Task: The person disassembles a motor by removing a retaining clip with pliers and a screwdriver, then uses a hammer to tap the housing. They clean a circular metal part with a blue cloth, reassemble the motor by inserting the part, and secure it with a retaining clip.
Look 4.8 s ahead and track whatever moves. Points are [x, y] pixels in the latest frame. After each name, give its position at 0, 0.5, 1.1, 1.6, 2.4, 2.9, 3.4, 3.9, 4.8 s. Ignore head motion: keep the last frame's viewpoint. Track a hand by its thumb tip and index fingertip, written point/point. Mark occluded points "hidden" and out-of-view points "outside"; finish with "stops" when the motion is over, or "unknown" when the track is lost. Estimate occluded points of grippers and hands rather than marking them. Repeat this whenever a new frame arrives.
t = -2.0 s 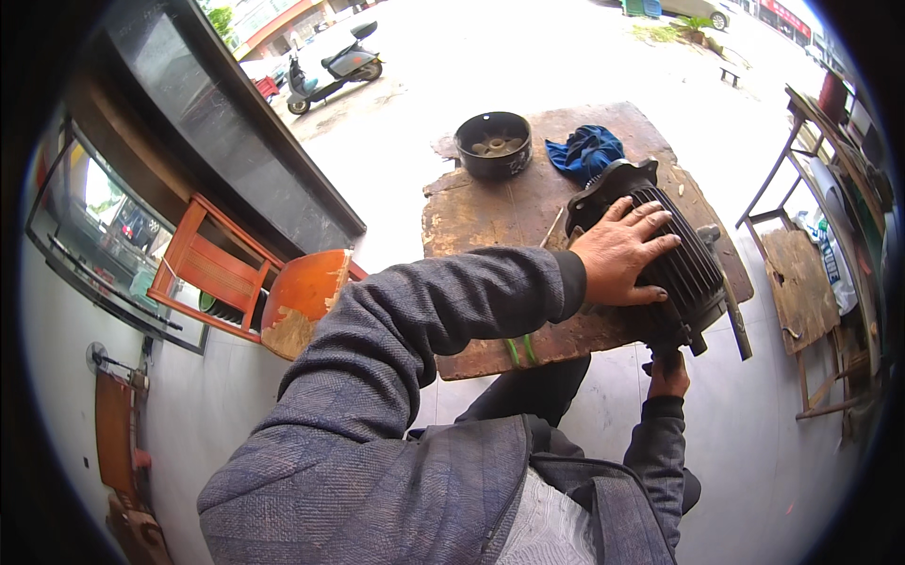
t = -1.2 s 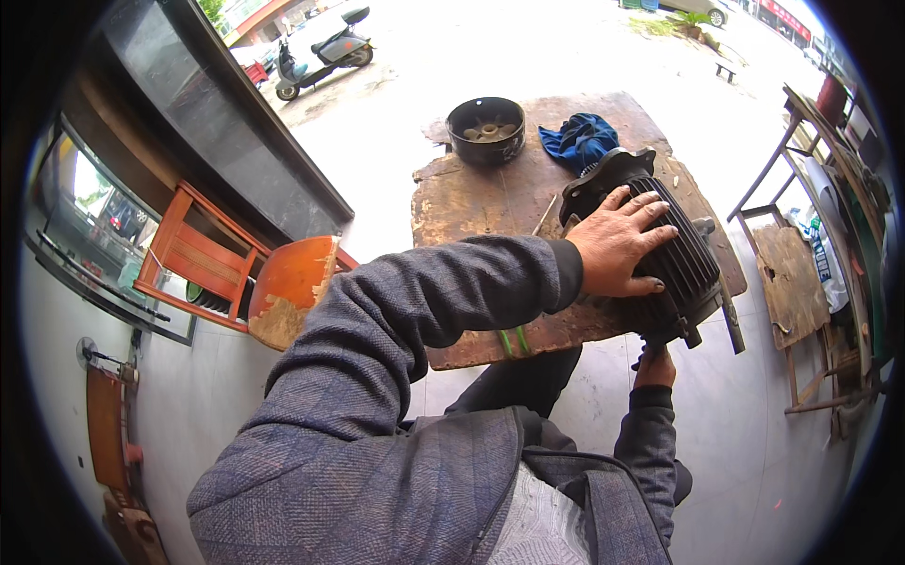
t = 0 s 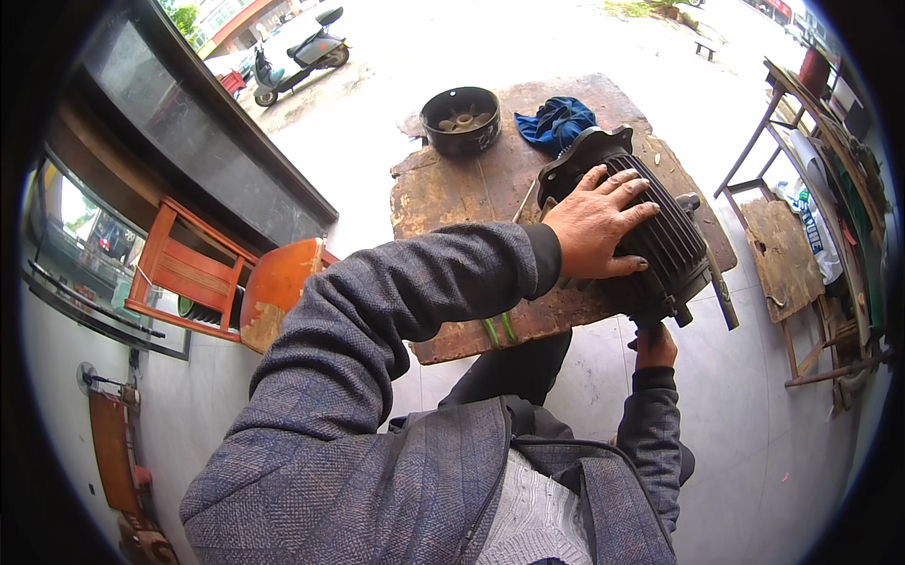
left hand: [638, 264]/[656, 204] [639, 263]/[656, 204] [633, 253]/[654, 202] [630, 254]/[651, 200] [652, 300]/[691, 273] [656, 302]/[694, 280] [663, 306]/[698, 285] [664, 306]/[697, 285] [643, 296]/[693, 233]

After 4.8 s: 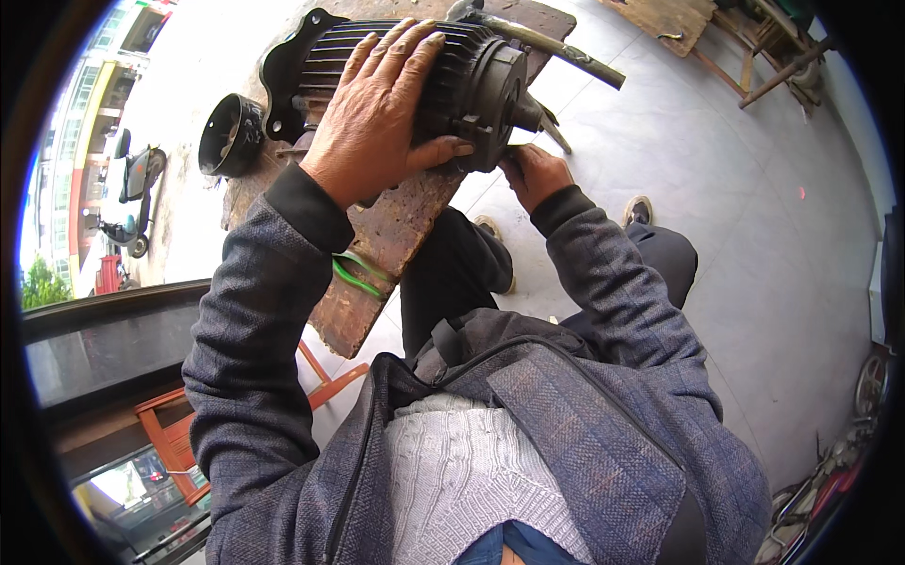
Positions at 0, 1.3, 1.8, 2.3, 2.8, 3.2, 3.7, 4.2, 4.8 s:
left hand: [458, 139]/[442, 31] [431, 148]/[415, 46] [435, 148]/[419, 43] [436, 151]/[407, 46] [435, 151]/[405, 48] [437, 145]/[411, 49] [429, 148]/[419, 45] stops
right hand: [499, 164]/[508, 159] [480, 142]/[489, 119] [490, 144]/[488, 117] [488, 146]/[490, 119] [489, 143]/[492, 118] [486, 144]/[495, 120] [489, 151]/[496, 123] [484, 152]/[489, 122] [479, 153]/[485, 125]

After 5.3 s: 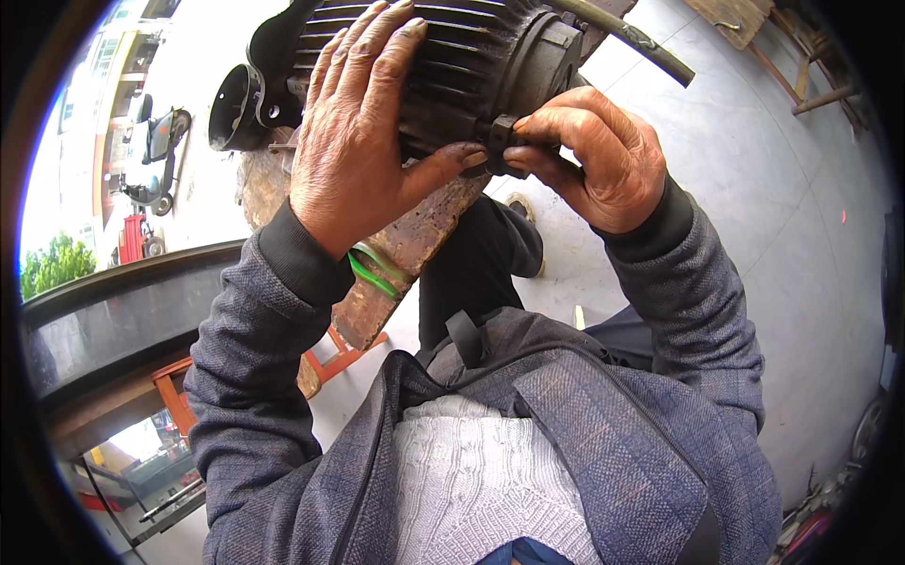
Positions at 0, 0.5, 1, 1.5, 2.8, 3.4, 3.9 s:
left hand: [464, 142]/[440, 17] [458, 141]/[439, 15] [462, 143]/[438, 18] [459, 141]/[437, 17] [504, 138]/[525, 114] [502, 133]/[524, 103] [528, 159]/[529, 143]
right hand: [519, 161]/[527, 126] [521, 163]/[525, 119] [513, 167]/[523, 129] [516, 158]/[524, 124] [542, 156]/[553, 135] [531, 147]/[542, 142] [538, 145]/[548, 135]

